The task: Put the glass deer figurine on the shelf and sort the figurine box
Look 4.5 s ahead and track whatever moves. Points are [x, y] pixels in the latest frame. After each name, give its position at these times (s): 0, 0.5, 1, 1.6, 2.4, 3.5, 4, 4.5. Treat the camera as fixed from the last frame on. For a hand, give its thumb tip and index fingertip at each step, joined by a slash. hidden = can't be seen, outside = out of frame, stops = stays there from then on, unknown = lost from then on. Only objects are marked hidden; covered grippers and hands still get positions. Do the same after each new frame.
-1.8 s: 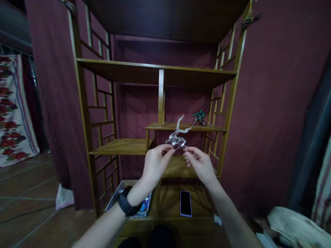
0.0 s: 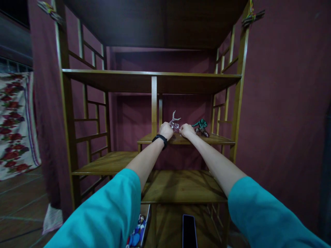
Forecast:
left hand: [172, 133]/[171, 130] [173, 132]/[172, 131] [175, 132]/[172, 131] [175, 133]/[173, 131] [175, 135]/[171, 132] [135, 244]/[139, 244] [103, 236]/[107, 235] [112, 217]/[114, 216]
right hand: [180, 132]/[180, 132] [181, 132]/[182, 132] [182, 132]/[182, 133] [183, 135]/[183, 133] [183, 135]/[183, 133] outside outside [134, 219]/[131, 218]

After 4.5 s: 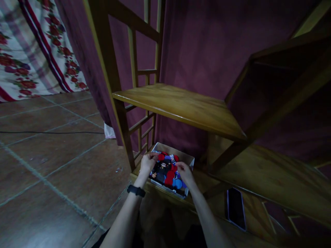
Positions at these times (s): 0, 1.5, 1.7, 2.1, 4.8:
left hand: [157, 156]/[159, 156] [159, 168]/[160, 166] [163, 164]/[166, 160] [162, 170]/[165, 161] [166, 165]/[166, 159]
right hand: [179, 167]/[175, 165] [183, 167]/[179, 165] [182, 169]/[176, 164] [175, 167]/[170, 163] [185, 179]/[182, 176]

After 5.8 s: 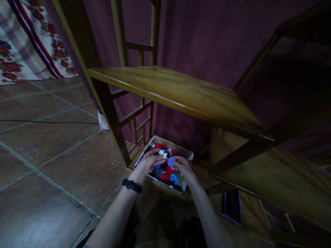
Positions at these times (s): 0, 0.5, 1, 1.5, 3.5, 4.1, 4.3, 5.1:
purple round base: [172, 162] [171, 159] [178, 179] [178, 179] [178, 179] hidden hidden hidden
right hand: [173, 162]/[173, 158] [173, 159]/[172, 155] [182, 165]/[179, 164] [178, 167]/[175, 169] [182, 164]/[179, 160] [166, 175]/[163, 170] [173, 173]/[170, 170] [168, 173]/[160, 172]

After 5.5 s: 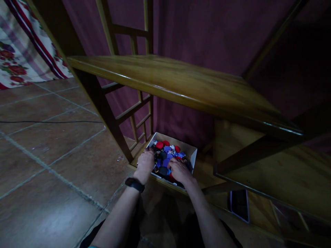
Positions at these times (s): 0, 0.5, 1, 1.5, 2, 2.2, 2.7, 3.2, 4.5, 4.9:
small blue and white figurine: hidden hidden hidden hidden [165, 154] [167, 154] [173, 149] [154, 142] [163, 148] [165, 148]
purple round base: hidden hidden hidden hidden hidden hidden hidden [166, 163] [168, 155] [169, 155]
left hand: [150, 156]/[151, 152] [150, 151]/[153, 149] [151, 159]/[155, 154] [151, 158]/[153, 154] [165, 152]/[163, 150] [168, 154]/[166, 152] [174, 150]/[172, 147] [153, 142]/[151, 140] [165, 149]/[162, 145] [168, 150]/[166, 145]
right hand: [173, 168]/[168, 170] [173, 168]/[167, 169] [176, 166]/[169, 166] [181, 162]/[176, 161] [179, 157]/[176, 155] [171, 156]/[170, 151] [175, 152]/[174, 149] [172, 159]/[170, 156] [172, 156]/[173, 153] [171, 155]/[172, 149]

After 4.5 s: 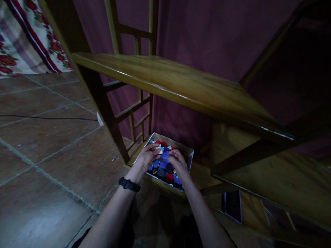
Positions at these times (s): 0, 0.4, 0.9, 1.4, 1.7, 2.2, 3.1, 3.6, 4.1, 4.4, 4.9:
small blue and white figurine: [161, 149] [163, 149] [165, 149] [155, 142] [152, 142] [153, 142] [158, 147] [166, 148] [168, 151] stops
purple round base: [165, 156] [166, 156] [166, 157] [161, 165] [161, 165] hidden hidden hidden hidden hidden hidden
light blue round base: hidden hidden hidden hidden hidden hidden [160, 172] [168, 157] stops
left hand: [163, 150]/[160, 146] [166, 151]/[164, 146] [169, 152]/[167, 146] [159, 145]/[155, 141] [156, 144]/[152, 140] [157, 145]/[153, 141] [162, 149]/[159, 144] [168, 151]/[166, 145] [171, 154]/[170, 146] [170, 155]/[170, 148] [169, 156]/[173, 150]
right hand: [170, 157]/[170, 154] [169, 156]/[170, 150] [169, 156]/[169, 150] [175, 155]/[174, 150] [179, 161]/[175, 159] [171, 173]/[162, 167] [162, 176]/[161, 170] [170, 157]/[170, 154] [172, 155]/[171, 151] stops

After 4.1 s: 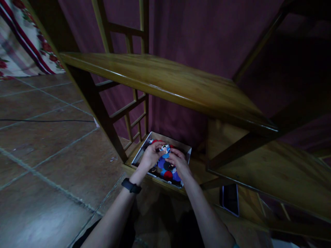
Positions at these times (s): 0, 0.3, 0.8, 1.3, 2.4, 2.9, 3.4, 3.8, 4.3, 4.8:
small blue and white figurine: [165, 149] [166, 150] [166, 150] [171, 148] [172, 149] stops
light blue round base: [166, 156] [167, 156] [167, 155] [168, 151] stops
left hand: [168, 152]/[167, 145] [167, 153]/[167, 146] [166, 154]/[170, 148] [167, 153]/[167, 147] [167, 154]/[169, 150] [170, 152]/[170, 151] [170, 150]/[169, 148] [170, 151]/[170, 149] [169, 152]/[171, 150] [168, 154]/[169, 145]

